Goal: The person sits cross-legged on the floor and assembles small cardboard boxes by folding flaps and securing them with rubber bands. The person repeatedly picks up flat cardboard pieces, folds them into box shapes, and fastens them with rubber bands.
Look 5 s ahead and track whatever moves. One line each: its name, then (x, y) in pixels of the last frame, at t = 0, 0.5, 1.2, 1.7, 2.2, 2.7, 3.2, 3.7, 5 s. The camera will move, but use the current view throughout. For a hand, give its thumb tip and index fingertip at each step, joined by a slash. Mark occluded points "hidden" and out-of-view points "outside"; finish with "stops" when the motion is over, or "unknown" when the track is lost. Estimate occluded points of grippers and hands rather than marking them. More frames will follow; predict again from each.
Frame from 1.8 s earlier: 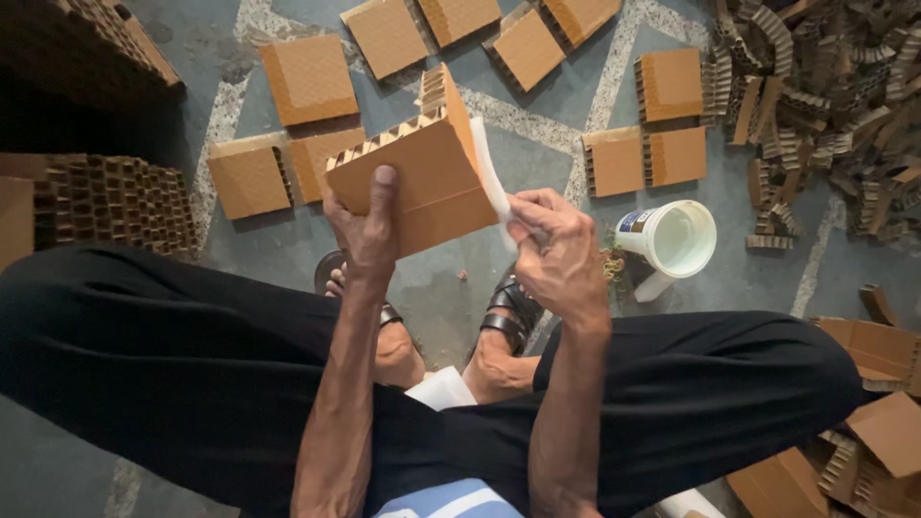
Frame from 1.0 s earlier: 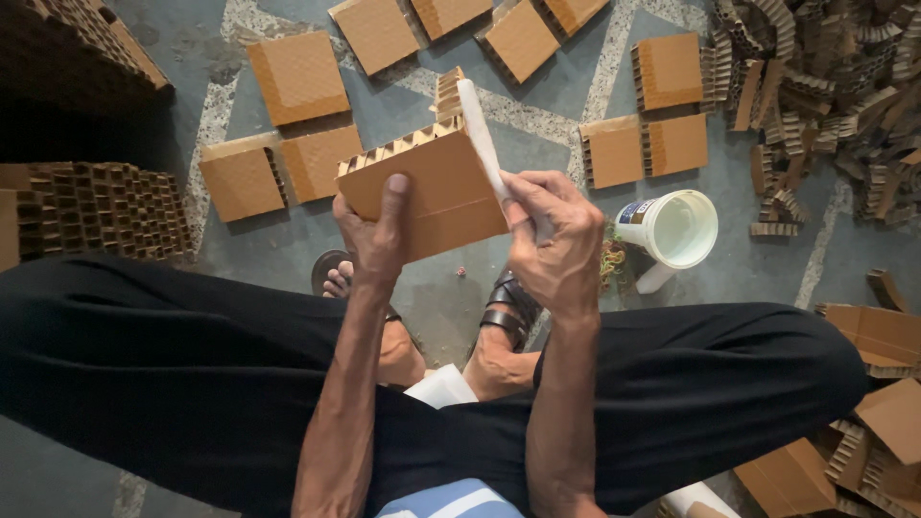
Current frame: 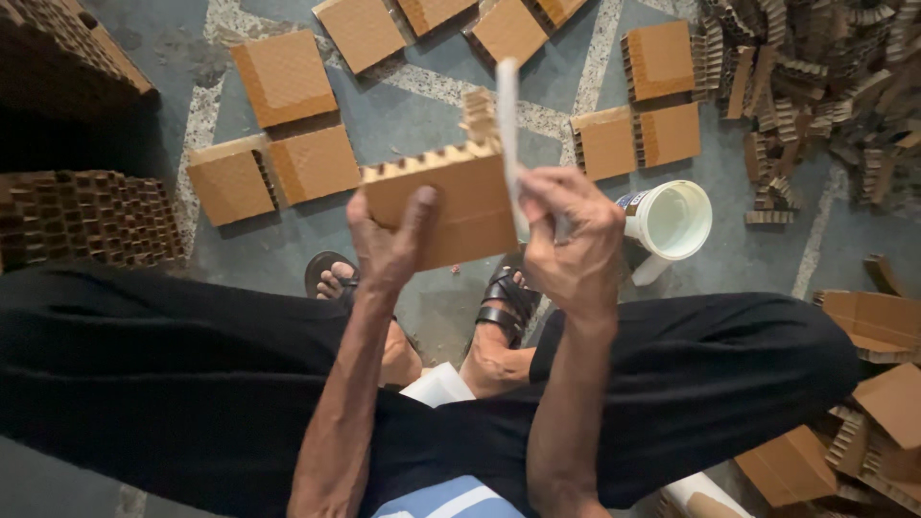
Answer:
folded honeycomb cardboard corner box: (443, 199) (446, 196) (429, 182) (421, 176) (408, 164) (427, 178) (440, 187) (448, 191) (427, 168)
white foam strip: (511, 144) (515, 154) (516, 160) (462, 165) (492, 239) (489, 149) (508, 140) (517, 131) (527, 138)
left hand: (429, 192)/(414, 180) (428, 188)/(415, 176) (392, 175)/(390, 162) (366, 171)/(380, 155) (343, 166)/(356, 147) (389, 184)/(385, 173) (422, 194)/(409, 188) (434, 199)/(411, 181) (405, 185)/(388, 176)
right hand: (531, 198)/(522, 172) (538, 212)/(527, 182) (567, 218)/(544, 188) (517, 237)/(485, 180) (545, 275)/(506, 246) (530, 219)/(512, 163) (538, 214)/(520, 164) (531, 187)/(528, 153) (540, 179)/(544, 141)

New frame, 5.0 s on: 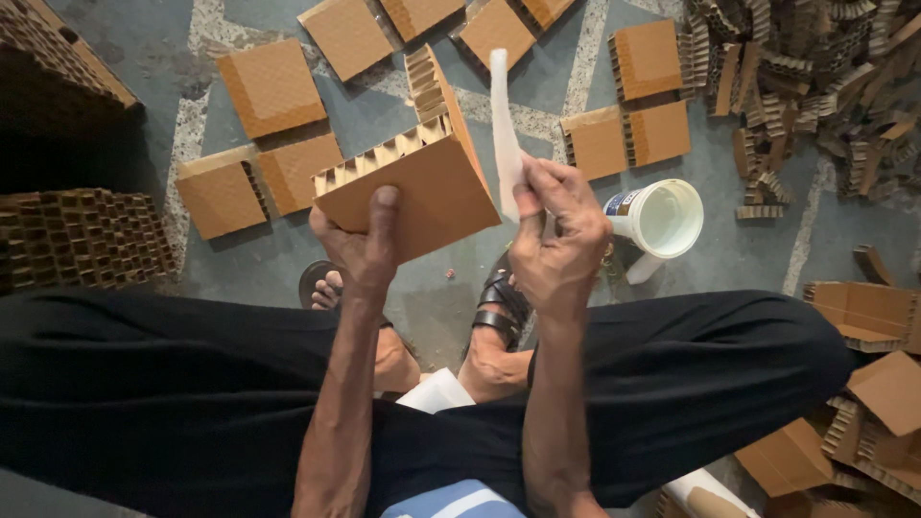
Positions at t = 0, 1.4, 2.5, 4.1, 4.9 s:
folded honeycomb cardboard corner box: (410, 176) (363, 141) (886, 216) stops
folded honeycomb cardboard corner box: (263, 144) (263, 144) (263, 144) (263, 144) (329, 132)
white foam strip: (507, 144) (435, 256) hidden (595, 225) (445, 210)
left hand: (388, 193)/(371, 184) (299, 167)/(323, 141) (392, 204)/(373, 207) (237, 206)/(196, 223) (265, 203)/(229, 217)
right hand: (522, 184)/(524, 147) (449, 243)/(462, 190) (464, 213)/(493, 202) (669, 190)/(668, 160) (457, 204)/(458, 195)

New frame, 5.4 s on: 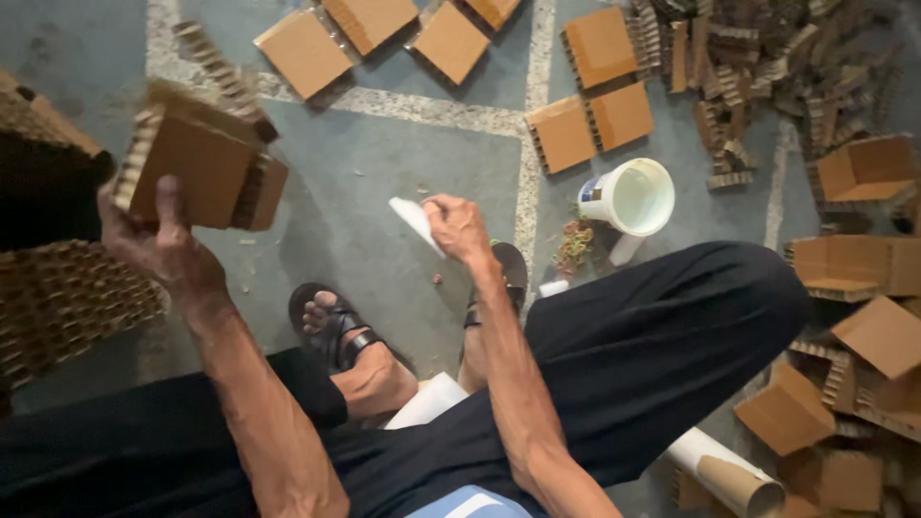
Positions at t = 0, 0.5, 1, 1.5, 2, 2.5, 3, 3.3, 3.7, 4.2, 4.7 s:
folded honeycomb cardboard corner box: (199, 151) (282, 192) (315, 182) (312, 174) (304, 178) (315, 191) (326, 210) (347, 215) (370, 213) (369, 216) (351, 228)
white foam strip: (417, 223) (412, 255) (368, 224) (379, 234) (419, 266) (422, 270) (426, 274) (439, 280) (441, 245) (446, 201) (446, 201)
left hand: (167, 179)/(150, 173) (197, 137)/(195, 130) (312, 168)/(295, 151) (302, 167)/(287, 154) (308, 165)/(292, 153) (329, 198)/(339, 176) (341, 217)/(360, 177) (373, 207)/(362, 177) (378, 201)/(357, 171) (379, 200)/(359, 175) (380, 206)/(362, 182)
right hand: (428, 203)/(424, 198) (446, 239)/(432, 183) (408, 213)/(423, 196) (424, 228)/(434, 202) (394, 246)/(411, 222) (398, 255)/(416, 220) (394, 257)/(411, 223) (396, 248)/(414, 219) (447, 227)/(470, 199) (545, 227)/(543, 217) (522, 232)/(525, 228)

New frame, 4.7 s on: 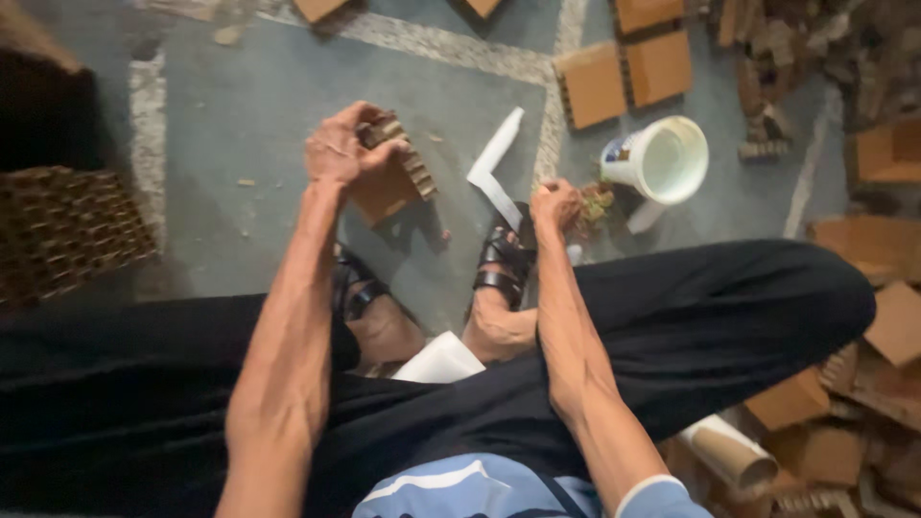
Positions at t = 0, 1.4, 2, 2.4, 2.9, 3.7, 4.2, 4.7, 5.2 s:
folded honeycomb cardboard corner box: (389, 170) (312, 164) (312, 164) (312, 164) (343, 131) (356, 178) (364, 184) (365, 195) (374, 194)
thin rubber band: hidden (408, 141) (416, 167) hidden hidden hidden hidden hidden (394, 132)
left hand: (402, 145)/(383, 115) (391, 148)/(384, 124) (384, 169)/(391, 165) (383, 151)/(382, 136) (323, 108)/(291, 79) (389, 155)/(369, 122) (392, 145)/(368, 119) (403, 163)/(394, 133) (401, 168)/(381, 132)
right hand: (542, 184)/(545, 180) (431, 138)/(429, 130) (437, 168)/(426, 168) (438, 151)/(399, 117) (409, 187)/(418, 160) (404, 184)/(415, 148) (387, 206)/(430, 154) (405, 158)/(394, 105) (408, 155)/(397, 113)

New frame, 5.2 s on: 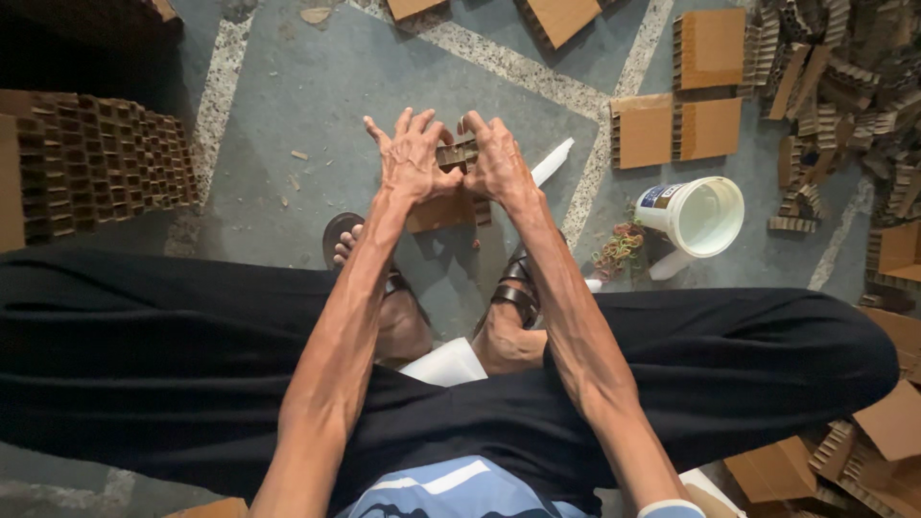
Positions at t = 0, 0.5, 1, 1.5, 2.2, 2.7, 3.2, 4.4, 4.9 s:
folded honeycomb cardboard corner box: (446, 190) (452, 187) (434, 193) (435, 192) (446, 173) (487, 150) (520, 136) (437, 159) (439, 167)
white foam strip: (548, 165) (548, 165) (548, 165) (548, 165) (556, 167) (549, 173) (591, 107) (463, 180) (459, 177)
left hand: (456, 176)/(445, 138) (440, 175)/(414, 150) (375, 172)/(367, 158) (353, 150)/(343, 146) (479, 217)/(450, 190) (461, 183)/(445, 169) (474, 189)/(451, 165) (461, 197)/(434, 179) (463, 207)/(433, 199)
right hand: (466, 165)/(465, 124) (459, 182)/(466, 138) (444, 198)/(462, 140) (442, 194)/(463, 141) (516, 172)/(524, 165) (527, 177)/(571, 170) (565, 136)/(576, 113) (516, 178)/(482, 141) (512, 189)/(481, 161)

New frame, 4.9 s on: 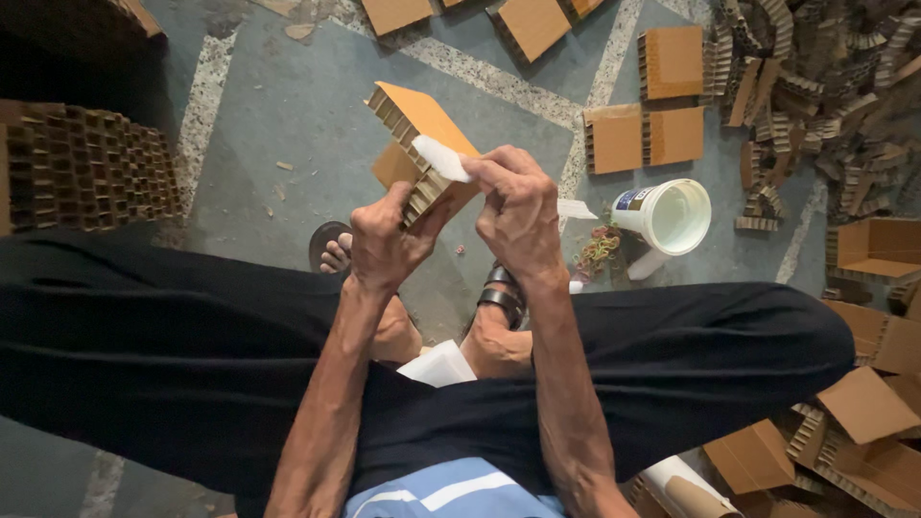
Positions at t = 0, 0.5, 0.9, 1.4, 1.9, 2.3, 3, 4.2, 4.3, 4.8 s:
folded honeycomb cardboard corner box: (424, 148) (432, 189) (434, 196) (434, 197) (434, 197) (418, 179) (404, 176) (414, 172) stops
white foam strip: (443, 160) (454, 161) (450, 162) (450, 160) (451, 158) (459, 133) (460, 153) (451, 154) (452, 155) (452, 178)
left hand: (450, 204)/(421, 197) (449, 218)/(426, 202) (447, 217)/(424, 207) (448, 218)/(428, 202) (442, 214)/(429, 187) (432, 141)/(409, 129) (414, 238)/(394, 121) (429, 225)/(399, 122) stops
right hand: (496, 185)/(466, 159) (482, 193)/(461, 162) (471, 195)/(457, 162) (460, 199)/(454, 163) (467, 192)/(458, 162) (464, 163)/(458, 139) (471, 173)/(460, 151) (467, 186)/(452, 167) (468, 188)/(453, 169) (467, 198)/(456, 184)

